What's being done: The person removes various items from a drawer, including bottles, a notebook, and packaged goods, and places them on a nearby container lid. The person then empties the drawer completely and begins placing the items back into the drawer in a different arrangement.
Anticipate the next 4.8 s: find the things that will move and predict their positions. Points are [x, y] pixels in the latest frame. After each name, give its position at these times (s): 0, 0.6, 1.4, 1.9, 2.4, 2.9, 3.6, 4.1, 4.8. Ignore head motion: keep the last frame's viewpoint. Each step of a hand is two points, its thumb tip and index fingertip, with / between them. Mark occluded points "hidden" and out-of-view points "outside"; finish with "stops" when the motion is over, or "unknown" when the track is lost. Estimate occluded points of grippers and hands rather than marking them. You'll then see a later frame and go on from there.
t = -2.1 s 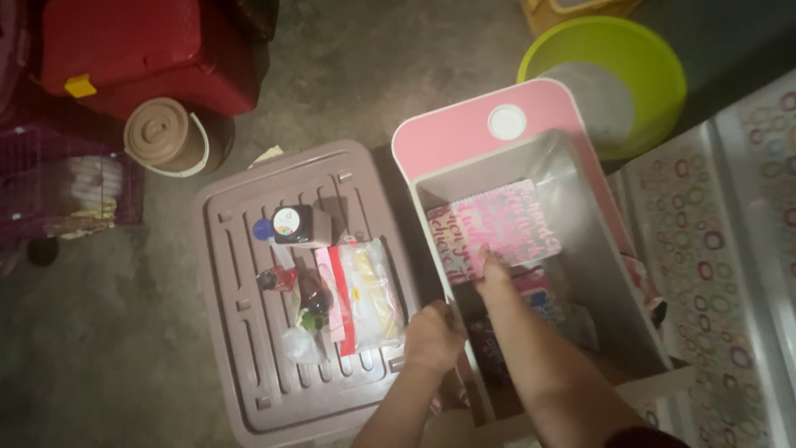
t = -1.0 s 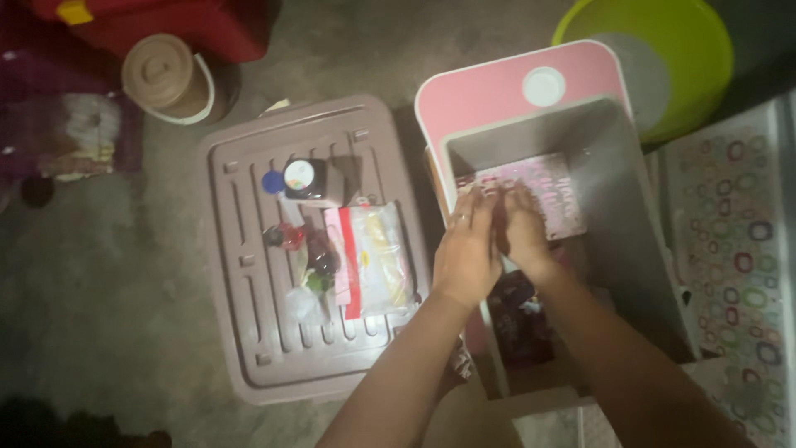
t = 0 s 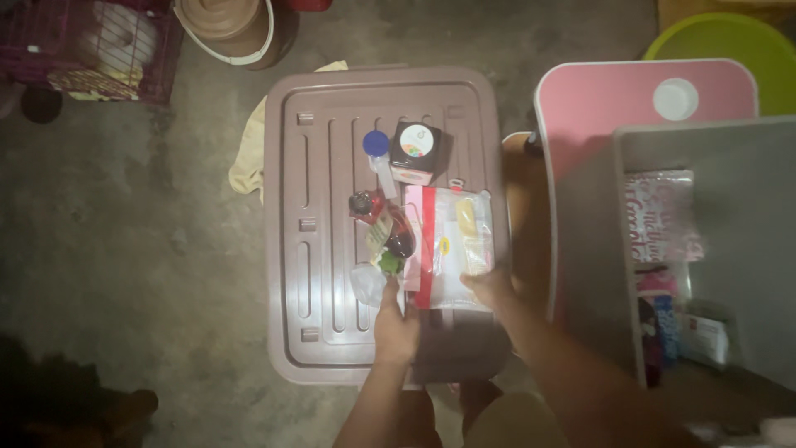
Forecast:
clear pouch with red zipper: [455, 248] [458, 240] [402, 310] [421, 329] [431, 322] stops
stack of flat purple, white and orange packets: hidden hidden [435, 227] [449, 213] [450, 206] [440, 203] [501, 182] [521, 189] [557, 192]
long flat pink strip: [414, 234] [414, 234] [414, 234] [414, 234] [414, 234] [414, 234] [395, 154] hidden hidden
left hand: [410, 300]/[391, 276] [423, 301]/[404, 286] [373, 346]/[376, 349] [376, 326]/[363, 319] [410, 267]/[404, 239] [409, 259]/[404, 242] [422, 226]/[419, 205] [425, 173]/[404, 164] [427, 190]/[406, 203]
right hand: [464, 276]/[492, 272] [488, 266]/[492, 261] [453, 284]/[455, 276] [450, 234]/[468, 230] [444, 231]/[454, 219] [441, 229]/[446, 224] [496, 204]/[510, 194] [515, 218]/[530, 207] [543, 244]/[546, 224]

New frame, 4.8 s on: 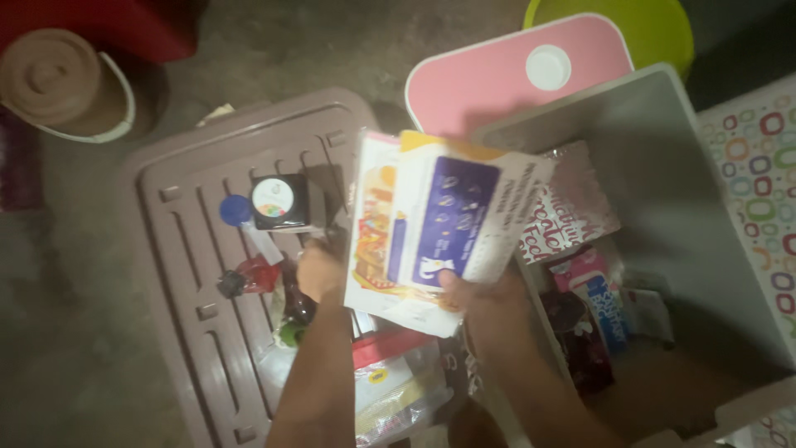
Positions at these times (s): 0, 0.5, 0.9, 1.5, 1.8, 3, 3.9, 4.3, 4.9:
stack of flat purple, white and orange packets: [438, 230] [736, 207] [575, 291] [582, 322] [599, 330] [679, 302] stops
long flat pink strip: hidden [383, 326] outside outside outside [550, 236] [673, 256] stops
black square bottle with white-topped cap: [285, 202] [285, 202] [285, 202] [285, 202] [285, 202] [285, 202] [285, 202] [285, 202] [363, 221]
left hand: [341, 233]/[324, 250] [354, 307]/[346, 318] outside outside outside [644, 361]/[602, 311] [514, 357]/[491, 310] [402, 417]/[376, 374] [325, 409]/[301, 388]
right hand: [444, 283]/[446, 258] [669, 266]/[670, 245] [549, 309]/[536, 298] [583, 329]/[596, 323] [612, 332]/[615, 319] [597, 219]/[597, 200] [715, 225]/[750, 183] [423, 304]/[423, 263] [365, 270]/[351, 190]

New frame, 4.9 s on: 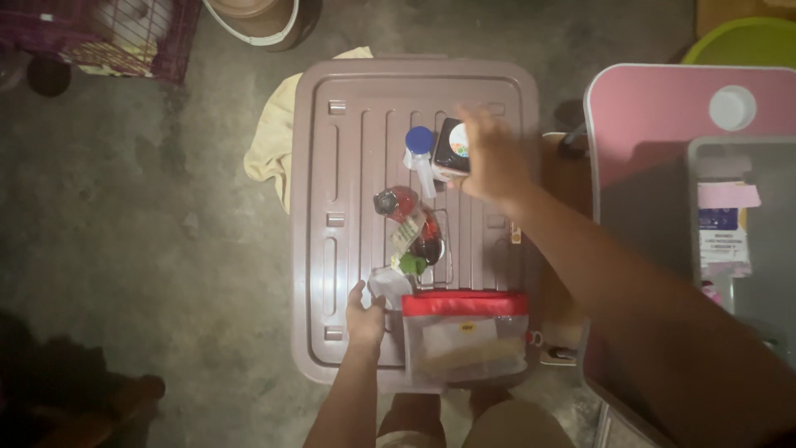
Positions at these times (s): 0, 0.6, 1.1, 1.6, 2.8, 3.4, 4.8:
black square bottle with white-topped cap: [453, 148] [555, 183] hidden outside outside stops
red perfume bottle with dark cap: [396, 203] [396, 203] [396, 203] [396, 203] [396, 203] [396, 203] [410, 322]
amber perfume bottle with round black cap: [429, 241] [429, 241] [429, 241] [429, 241] [429, 241] [429, 241] [630, 337]
left hand: [382, 299]/[363, 282] [406, 285]/[385, 257] [738, 352]/[736, 320] [712, 369]/[704, 341] [626, 306]/[622, 282] [456, 289]/[434, 258] [406, 337]/[395, 325]
right hand: [452, 184]/[463, 112] [492, 195]/[478, 142] outside outside [748, 323]/[733, 269] [481, 260]/[479, 247] [547, 342]/[546, 312]

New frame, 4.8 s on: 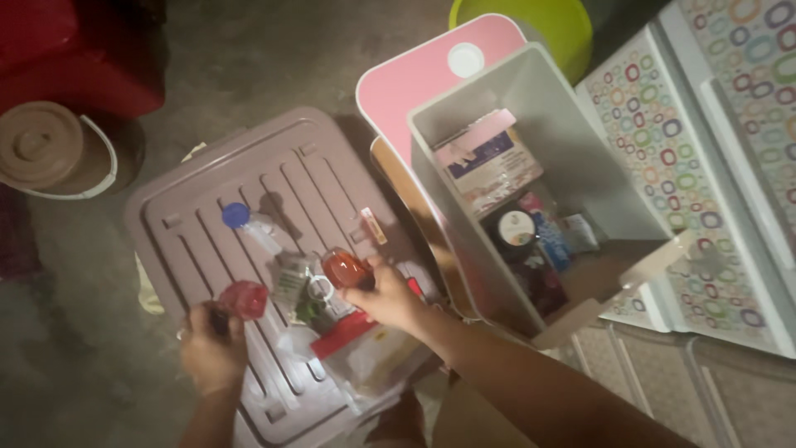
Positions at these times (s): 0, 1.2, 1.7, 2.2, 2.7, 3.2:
red perfume bottle with dark cap: [239, 304] [709, 308] [628, 304] [603, 309] hidden hidden
amber perfume bottle with round black cap: [348, 270] hidden [762, 314] stops
left hand: [235, 317]/[219, 308] [599, 301]/[602, 273] [552, 287]/[542, 260] [548, 297]/[533, 278] [561, 310]/[524, 287] [520, 309]/[501, 276]
right hand: [341, 293]/[355, 271] [588, 263]/[584, 253] [573, 326]/[550, 316] [543, 329]/[520, 300] [533, 344]/[517, 332] [545, 362]/[521, 336]

